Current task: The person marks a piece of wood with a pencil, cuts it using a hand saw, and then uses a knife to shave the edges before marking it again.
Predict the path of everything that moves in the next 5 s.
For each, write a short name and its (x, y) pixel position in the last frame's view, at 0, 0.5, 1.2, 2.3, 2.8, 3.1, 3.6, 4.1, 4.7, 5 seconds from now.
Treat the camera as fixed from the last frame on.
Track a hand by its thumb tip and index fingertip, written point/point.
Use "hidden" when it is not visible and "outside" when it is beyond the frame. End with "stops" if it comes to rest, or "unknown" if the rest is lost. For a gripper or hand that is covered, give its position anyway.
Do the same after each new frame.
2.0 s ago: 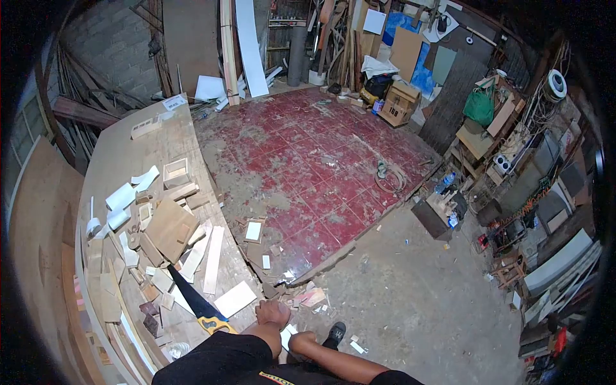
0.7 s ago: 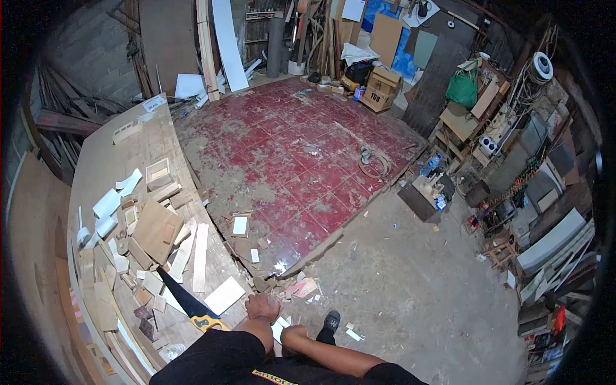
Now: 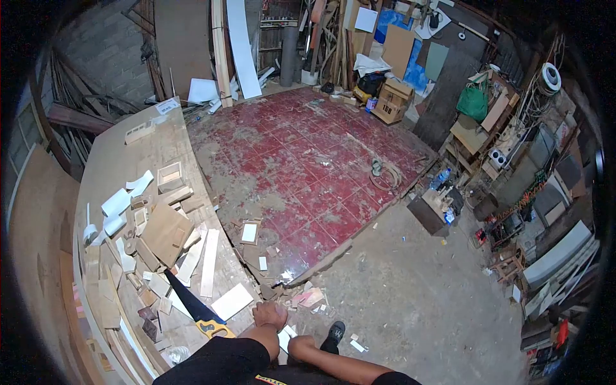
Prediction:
thin-bladed knife: hidden hidden hidden hidden hidden (291, 335) (292, 337) (294, 339) (297, 346) (302, 351)
right hand: (296, 353)/(296, 348) (299, 352)/(298, 347) (292, 348)/(295, 345) (299, 353)/(298, 347) (293, 349)/(295, 347) (301, 348)/(304, 348) (298, 345)/(302, 347) (303, 353)/(304, 351) (308, 359)/(311, 358) (315, 354)/(315, 354)

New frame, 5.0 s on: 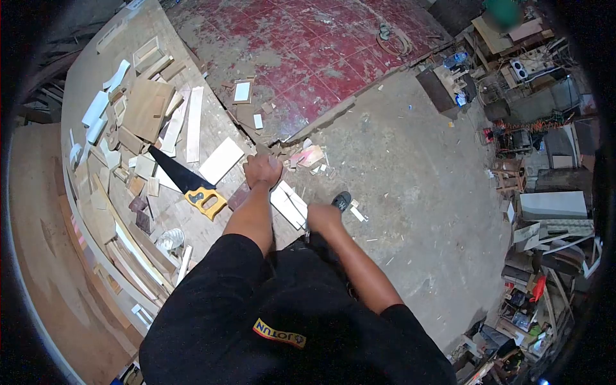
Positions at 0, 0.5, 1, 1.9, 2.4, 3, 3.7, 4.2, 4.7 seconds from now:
thin-bladed knife: (299, 212) (292, 206) (286, 194) stops
right hand: (313, 215)/(314, 216) (301, 221)/(303, 221) (290, 206)/(290, 206) (289, 213)/(289, 208) (291, 215)/(292, 209) (293, 216)/(295, 211) (293, 212)/(294, 208) (295, 216)/(297, 212) (290, 209)/(295, 208)

